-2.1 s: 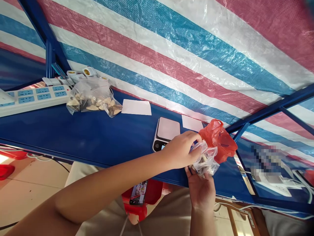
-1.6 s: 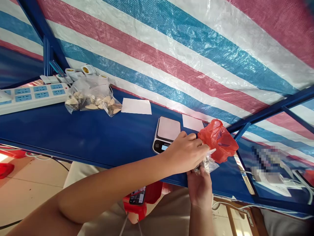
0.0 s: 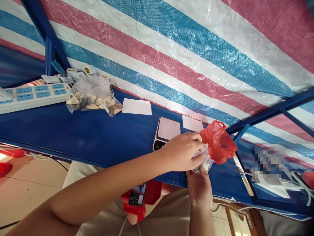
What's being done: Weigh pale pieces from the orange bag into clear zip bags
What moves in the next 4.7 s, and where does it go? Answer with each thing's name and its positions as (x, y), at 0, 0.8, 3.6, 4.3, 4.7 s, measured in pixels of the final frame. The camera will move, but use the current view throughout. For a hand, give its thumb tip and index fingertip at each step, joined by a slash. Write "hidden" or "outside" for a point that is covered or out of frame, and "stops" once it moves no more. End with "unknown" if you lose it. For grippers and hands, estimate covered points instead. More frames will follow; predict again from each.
clear zip bag: (204, 161) hidden (224, 138) (235, 137) (229, 167)
left hand: (205, 155)/(201, 155) (198, 173)/(197, 177) (201, 200)/(198, 195) (200, 192)/(199, 190) unknown

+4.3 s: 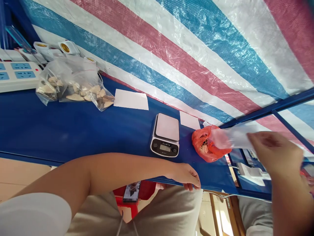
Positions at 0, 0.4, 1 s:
clear zip bag: (233, 137) (228, 168) (208, 177)
right hand: (248, 135)/(255, 138) (245, 174)/(252, 165) (149, 198)/(147, 199)

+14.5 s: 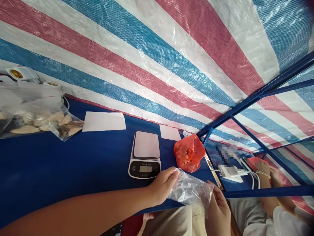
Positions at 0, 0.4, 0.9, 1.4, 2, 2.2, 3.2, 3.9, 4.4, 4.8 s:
clear zip bag: (190, 190) (195, 191) (197, 194) (196, 194) (195, 193) (193, 190) (188, 187) (186, 184) (186, 185) (194, 188)
left hand: (181, 170)/(175, 182) (179, 174)/(180, 183) (180, 179)/(181, 188) (180, 179)/(182, 186) (180, 177)/(181, 186) (180, 175)/(180, 185) (181, 171)/(175, 182) (177, 167)/(175, 179) (179, 170)/(175, 179) (178, 189)/(180, 172)
right hand: (208, 186)/(207, 183) (205, 189)/(202, 184) (212, 189)/(216, 188) (208, 192)/(209, 182) (212, 191)/(209, 184) (217, 189)/(217, 178) unknown

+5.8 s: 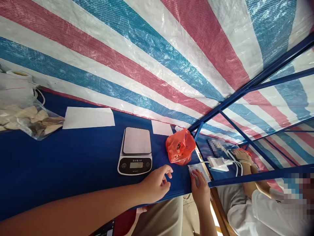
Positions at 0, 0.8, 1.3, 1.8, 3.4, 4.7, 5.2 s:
clear zip bag of pale pieces: (32, 117) (32, 117) (32, 117) (32, 117) hidden outside hidden
right hand: (192, 176)/(192, 173) (205, 175)/(205, 175) unknown

